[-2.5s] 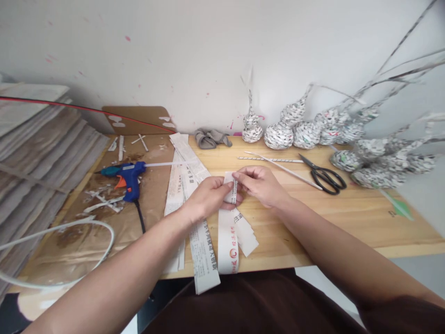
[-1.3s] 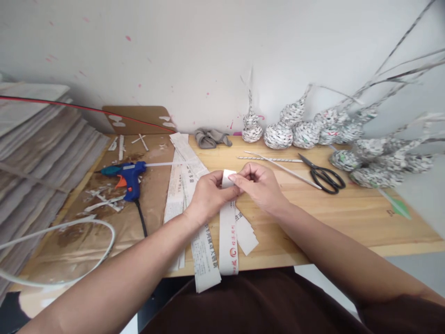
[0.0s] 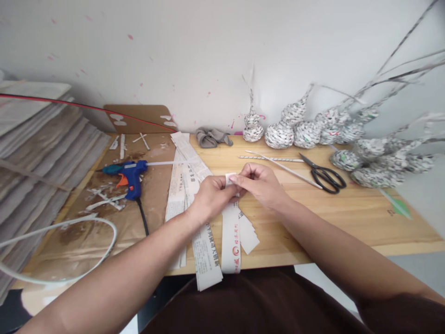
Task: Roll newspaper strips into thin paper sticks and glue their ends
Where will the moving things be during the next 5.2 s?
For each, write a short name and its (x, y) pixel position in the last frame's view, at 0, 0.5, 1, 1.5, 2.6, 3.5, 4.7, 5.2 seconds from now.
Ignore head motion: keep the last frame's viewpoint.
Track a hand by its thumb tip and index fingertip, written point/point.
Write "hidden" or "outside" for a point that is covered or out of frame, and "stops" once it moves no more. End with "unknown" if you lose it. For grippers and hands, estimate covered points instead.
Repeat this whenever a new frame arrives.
newspaper strip with red print: (232, 225) (232, 225) (229, 222) (226, 220) (226, 224) (226, 224) (227, 224) (232, 205)
left hand: (244, 185)/(242, 193) (248, 189)/(246, 196) (239, 175)/(243, 180) (230, 169)/(236, 174) (243, 183)/(245, 190) (247, 186)/(249, 194) (242, 178)/(238, 190) unknown
right hand: (232, 177)/(241, 181) (233, 178)/(237, 182) (241, 160)/(241, 170) (209, 138)/(212, 137) (226, 172)/(228, 179) (227, 176)/(231, 181) (232, 168)/(232, 173) (229, 171)/(230, 175)

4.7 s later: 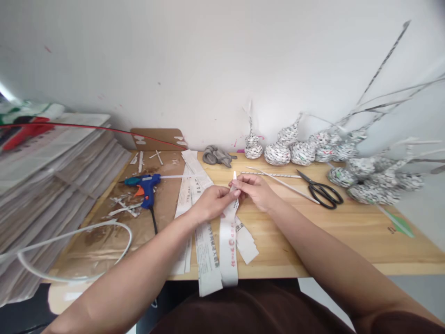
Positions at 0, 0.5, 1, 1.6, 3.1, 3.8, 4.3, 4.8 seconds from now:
newspaper strip with red print: (228, 233) (232, 215) (232, 234) (233, 232) (232, 232) (229, 230) (228, 230) (224, 229)
crumpled grey cloth: (218, 156) (218, 156) (225, 159) (233, 161) (219, 161) (219, 161) (219, 161) hidden
right hand: (233, 182)/(233, 186) (231, 185)/(231, 188) (231, 184)/(232, 188) (228, 185)/(230, 189) (230, 184)/(230, 187) (236, 176)/(231, 181) (236, 177)/(231, 177) unknown

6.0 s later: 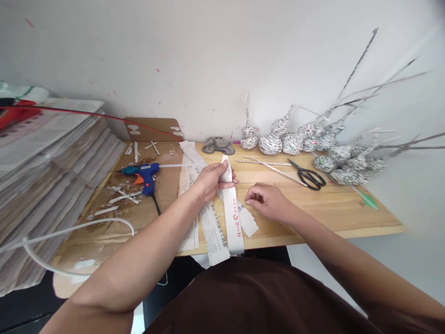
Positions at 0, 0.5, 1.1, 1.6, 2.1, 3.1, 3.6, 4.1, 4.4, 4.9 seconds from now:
right hand: (251, 201)/(247, 201) (184, 171)/(182, 171) (231, 144)/(227, 149) (237, 166)/(234, 165) (239, 168)/(239, 176) (239, 168)/(240, 175) (235, 173)/(237, 175) (237, 172)/(241, 178) (237, 173)/(243, 177) (238, 170)/(247, 176)

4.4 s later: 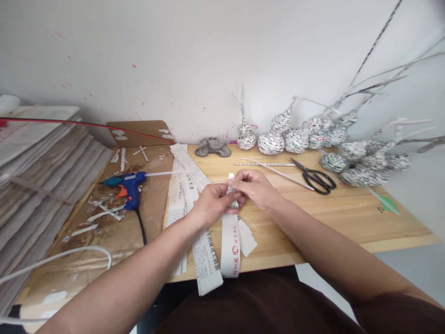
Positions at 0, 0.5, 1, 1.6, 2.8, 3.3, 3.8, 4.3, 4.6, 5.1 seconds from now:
left hand: (245, 194)/(245, 197) (248, 201)/(248, 200) (249, 203)/(245, 205) (248, 196)/(248, 203) (246, 195)/(253, 202) (246, 195)/(253, 204) (245, 193)/(250, 200) (232, 182)/(240, 188) (229, 181)/(237, 185) (230, 179)/(237, 186)
right hand: (228, 182)/(237, 185) (230, 178)/(241, 184) (230, 178)/(243, 182) (229, 179)/(242, 183) (231, 185)/(236, 192) (231, 184)/(232, 190) (228, 179)/(240, 185) (214, 147)/(216, 140) (206, 142)/(212, 145) (216, 170)/(213, 177)

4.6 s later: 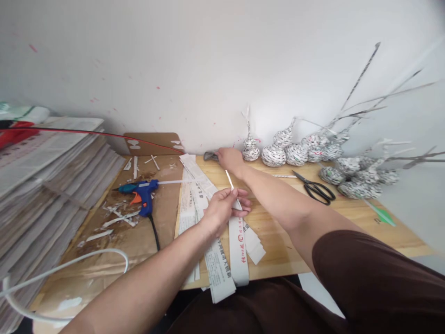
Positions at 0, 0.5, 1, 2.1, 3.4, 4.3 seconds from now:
newspaper strip with red print: (238, 234) (237, 233) (240, 234) (246, 235) (247, 231) (242, 232)
crumpled grey cloth: (215, 156) (217, 161) (217, 161) (217, 161) (220, 166) (223, 165)
left hand: (238, 190)/(246, 194) (240, 189)/(246, 195) (254, 202)/(256, 203) (265, 221)/(263, 228) (215, 148)/(216, 151) (253, 196)/(249, 199)
right hand: (215, 153)/(219, 156) (228, 180)/(224, 186) (235, 185)/(233, 189) (242, 180)/(241, 186) stops

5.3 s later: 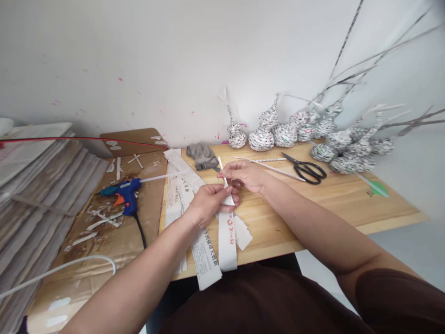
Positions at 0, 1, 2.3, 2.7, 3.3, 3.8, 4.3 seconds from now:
left hand: (234, 188)/(238, 192) (237, 192)/(240, 195) (238, 194)/(242, 197) (243, 197)/(244, 201) (246, 208)/(241, 201) (242, 201)/(241, 198) (243, 199)/(243, 197)

